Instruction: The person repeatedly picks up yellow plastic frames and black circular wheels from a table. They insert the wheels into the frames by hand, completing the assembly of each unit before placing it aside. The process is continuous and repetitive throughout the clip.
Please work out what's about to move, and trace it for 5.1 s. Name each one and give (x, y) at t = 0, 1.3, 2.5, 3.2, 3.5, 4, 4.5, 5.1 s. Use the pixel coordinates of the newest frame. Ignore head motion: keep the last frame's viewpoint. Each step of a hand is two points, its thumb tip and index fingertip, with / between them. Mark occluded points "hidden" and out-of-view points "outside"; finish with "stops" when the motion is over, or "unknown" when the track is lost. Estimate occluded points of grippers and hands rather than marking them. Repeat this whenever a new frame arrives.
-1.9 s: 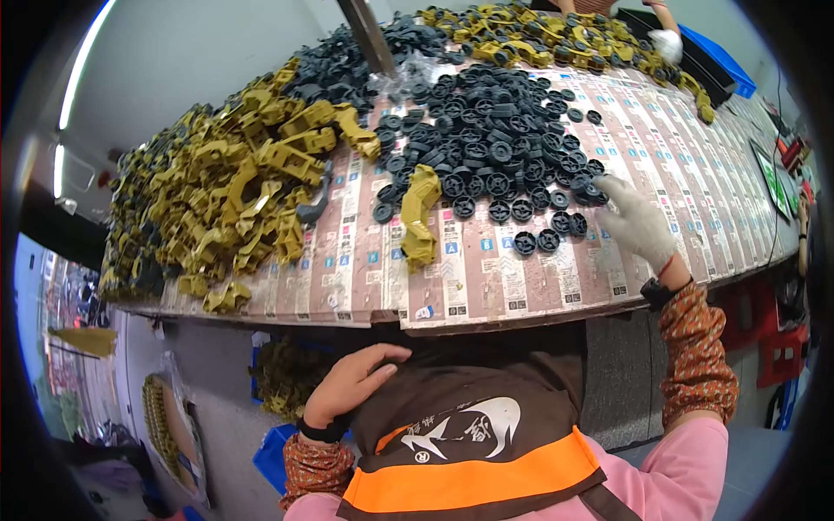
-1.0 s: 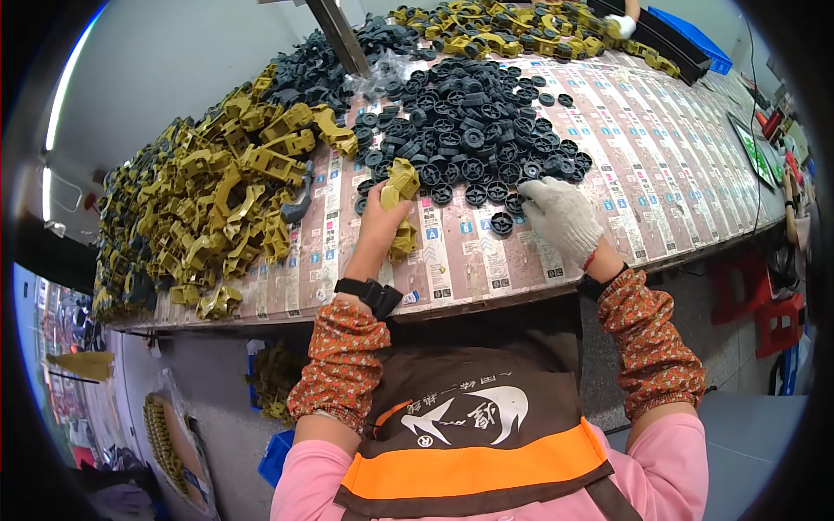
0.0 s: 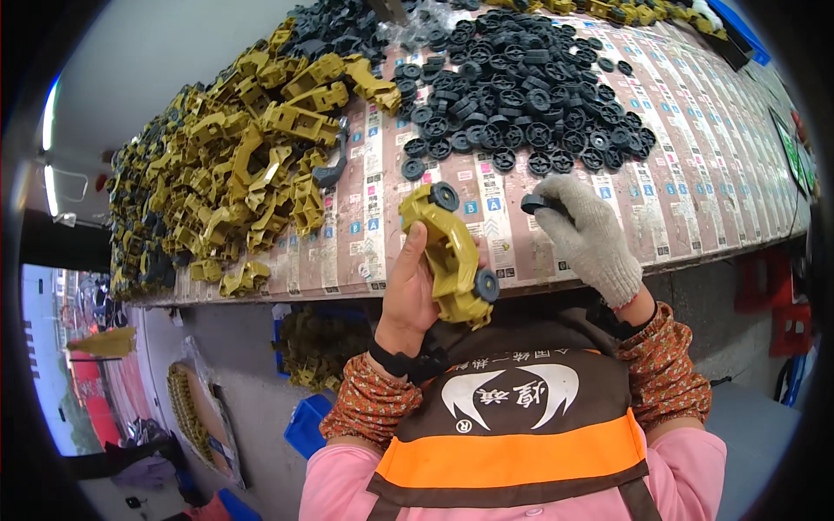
yellow plastic toy frame: (447, 254) (456, 244) (503, 267) (474, 236) (468, 224) (469, 220) (481, 217) (626, 54)
black plastic wheel: (534, 203) (512, 239) (534, 250) (479, 189) (467, 176) (466, 172) (486, 169) (603, 26)
black plastic wheel: (569, 201) (569, 201) (569, 201) (535, 226) (520, 247) (525, 249) (589, 154) (633, 75)
left hand: (409, 224)/(454, 220) (437, 217)/(451, 202) (526, 285)/(491, 215) (468, 202)/(471, 197) (462, 194)/(457, 187) (471, 196)/(423, 168) (514, 211)/(416, 166) (478, 203)/(474, 178)
right hand: (543, 209)/(544, 194) (521, 251)/(510, 235) (539, 258)/(529, 239) (537, 233)/(544, 222) (529, 265)/(527, 239) (532, 265)/(529, 240) (533, 281)/(535, 233) (631, 50)/(629, 77)

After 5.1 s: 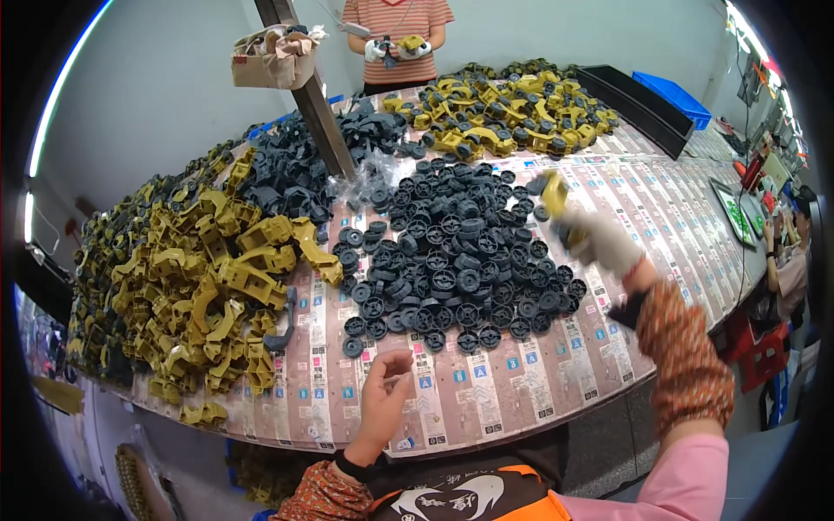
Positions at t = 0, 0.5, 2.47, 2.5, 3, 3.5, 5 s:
yellow plastic toy frame: (317, 250) (317, 250) (321, 250) (323, 247) (316, 252) (298, 278) (400, 385)
left hand: (413, 379)/(409, 356) (407, 400)/(412, 388) (341, 260)/(304, 244) (341, 257)/(304, 241) (332, 266)/(302, 252) (294, 297)/(282, 276) (415, 421)/(386, 397)
right hand: (565, 209)/(561, 236) (533, 200)/(529, 191) (619, 417)/(614, 376) (620, 417)/(615, 377) (604, 421)/(598, 393) (612, 420)/(602, 400) (505, 403)/(500, 382)

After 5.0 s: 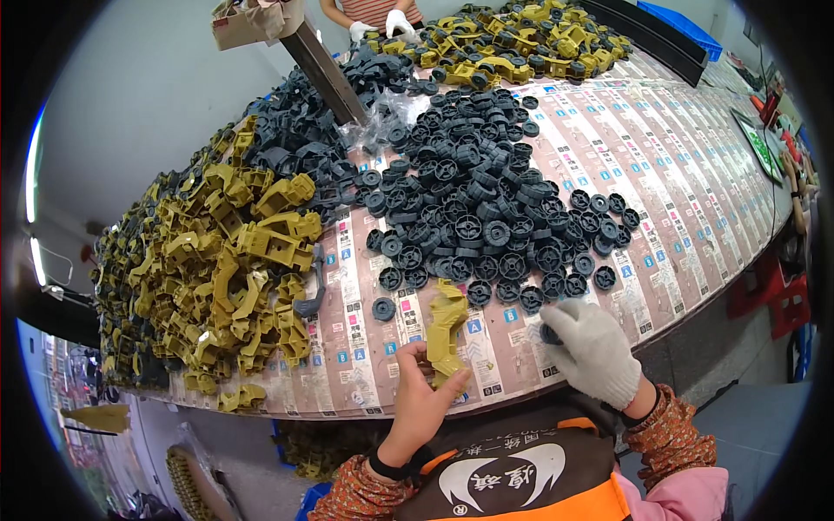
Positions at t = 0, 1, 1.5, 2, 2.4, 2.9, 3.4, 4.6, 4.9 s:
yellow plastic toy frame: (446, 333) (464, 386) (479, 378) (490, 383) (479, 374) (438, 370) (436, 364) stops
black plastic wheel: (553, 333) (495, 340) (503, 344) (497, 340) (492, 338) (438, 326) (425, 321) (421, 317) (430, 319)
black plastic wheel: (532, 298) (532, 298) (532, 298) (532, 298) (532, 298) (526, 321) (492, 381) (489, 370) (487, 379)
left hand: (464, 372)/(430, 348) (460, 361)/(455, 320) (500, 379)/(456, 327) (510, 391)/(473, 343) (485, 362)/(453, 315) (429, 353)/(417, 323) (437, 347)/(383, 318) (437, 345)/(372, 320) (448, 349)/(375, 321)
right hand: (560, 342)/(554, 318) (506, 354)/(490, 328) (513, 365)/(505, 327) (519, 390)/(515, 345) (542, 317)/(535, 300) (534, 324)/(534, 315) (496, 392)/(485, 365) (504, 385)/(497, 366) (506, 400)/(490, 376)

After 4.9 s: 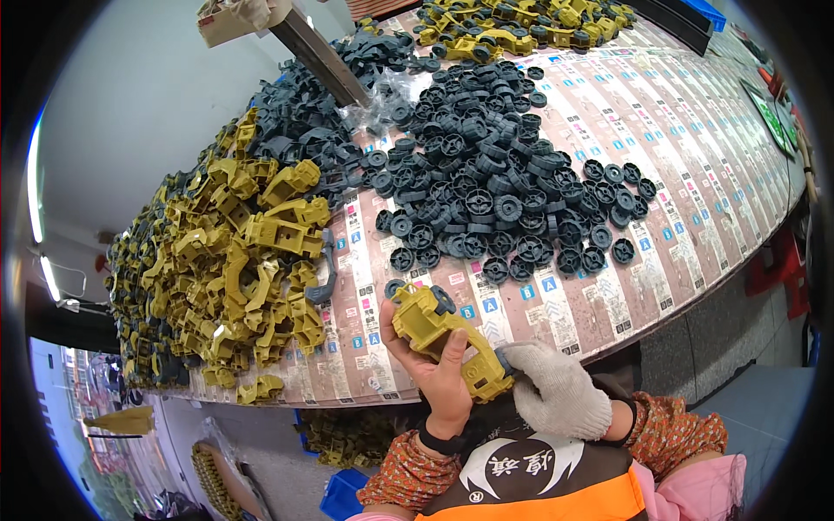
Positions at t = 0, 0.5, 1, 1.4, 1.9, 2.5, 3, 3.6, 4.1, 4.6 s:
yellow plastic toy frame: (451, 343) (460, 335) (449, 329) (510, 344) (521, 320) (503, 348) (508, 355) (528, 357) (493, 341) (481, 332)
black plastic wheel: (443, 300) (459, 295) (445, 287) hidden hidden hidden hidden hidden hidden hidden
black plastic wheel: (622, 250) (622, 250) (622, 250) (622, 250) (622, 250) (615, 266) (533, 309) (515, 296) (501, 287) (470, 279)
black plastic wheel: hidden hidden hidden (595, 259) (595, 259) (595, 259) (595, 259) (595, 259) (592, 261) (533, 340)
left hand: (463, 331)/(388, 305) (471, 332)/(384, 311) (456, 326)/(377, 297) (522, 349)/(502, 271) (505, 321)/(478, 272) (487, 315)/(489, 288) (520, 342)/(482, 290) (544, 363)/(519, 305) (493, 311)/(462, 271) (479, 308)/(434, 274)
right hand: (524, 381)/(507, 357) (518, 385)/(509, 353) (524, 390)/(509, 339) (562, 321)/(558, 259) (564, 357)/(561, 344) (611, 275)/(612, 259) (538, 326)/(537, 294) (560, 345)/(555, 321) (604, 266)/(601, 254) (537, 358)/(531, 332)

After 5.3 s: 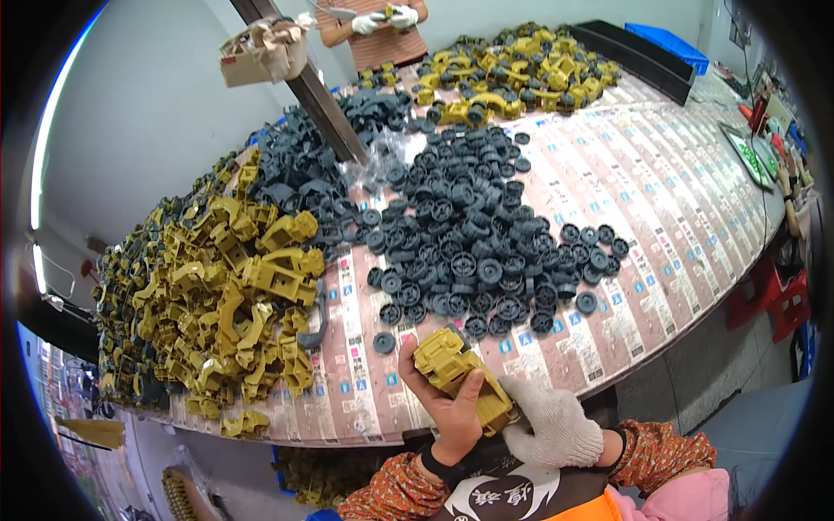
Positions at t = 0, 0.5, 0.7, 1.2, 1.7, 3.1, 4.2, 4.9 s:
yellow plastic toy frame: (464, 380) (561, 185) (577, 152) (575, 130) stops
yellow plastic toy frame: (288, 229) (288, 229) (288, 229) (288, 229) (288, 229) (392, 368) (448, 401) (444, 405)
black plastic wheel: (459, 336) (526, 162) hidden hidden hidden hidden hidden hidden
left hand: (480, 370)/(409, 339) (417, 342)/(397, 311) (374, 357)/(365, 338) (369, 373)/(365, 359) (347, 314)/(344, 301) (354, 331)/(385, 329) (424, 376)/(439, 361) (422, 384)/(434, 364)
right hand: (508, 428)/(505, 385) (574, 210)/(573, 208) (581, 157)/(584, 162) (495, 142)/(492, 137) (485, 173)/(483, 163) (539, 253)/(544, 241) (523, 345)/(520, 335) (493, 362)/(485, 348)

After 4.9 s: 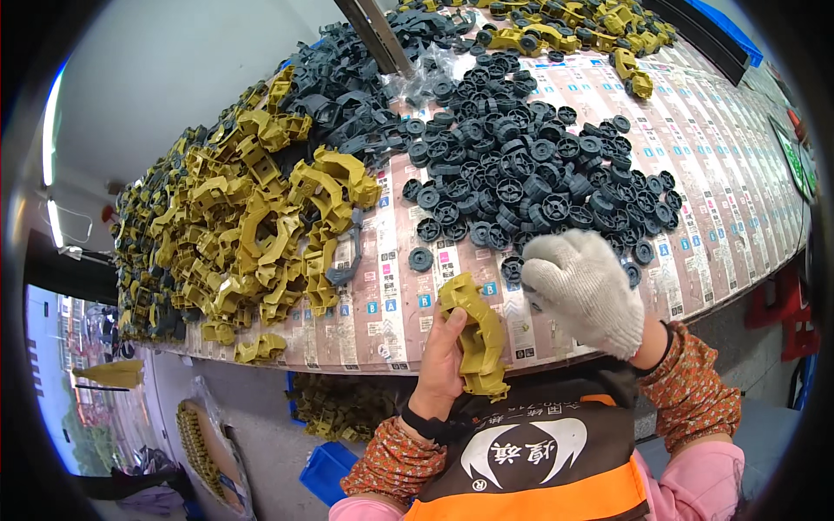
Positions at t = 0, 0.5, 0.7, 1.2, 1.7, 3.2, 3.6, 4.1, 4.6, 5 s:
yellow plastic toy frame: (477, 336) (491, 343) (495, 341) (508, 361) (468, 345) (458, 326) (469, 332) (496, 380) (463, 348) (466, 334)
black plastic wheel: hidden (515, 295) (518, 295) (497, 297) (478, 298) (443, 276) (470, 285) hidden hidden hidden
black plastic wheel: hidden (551, 267) (551, 267) (551, 267) (545, 270) (506, 341) hidden hidden hidden hidden
left hand: (457, 310)/(469, 290) (497, 329)/(471, 286) (508, 333)/(475, 287) (525, 359)/(500, 306) (469, 322)/(455, 290) (436, 305)/(429, 284) (470, 331)/(424, 281) (517, 358)/(497, 286) (465, 351)/(452, 301) (471, 328)/(435, 288)
right hand: (538, 291)/(533, 274) (519, 312)/(515, 280) (525, 314)/(524, 279) (542, 338)/(535, 316) (565, 278)/(557, 262) (522, 359)/(512, 331) (524, 374)/(511, 347) (537, 358)/(521, 310) (529, 387)/(537, 359) (538, 314)/(540, 290)

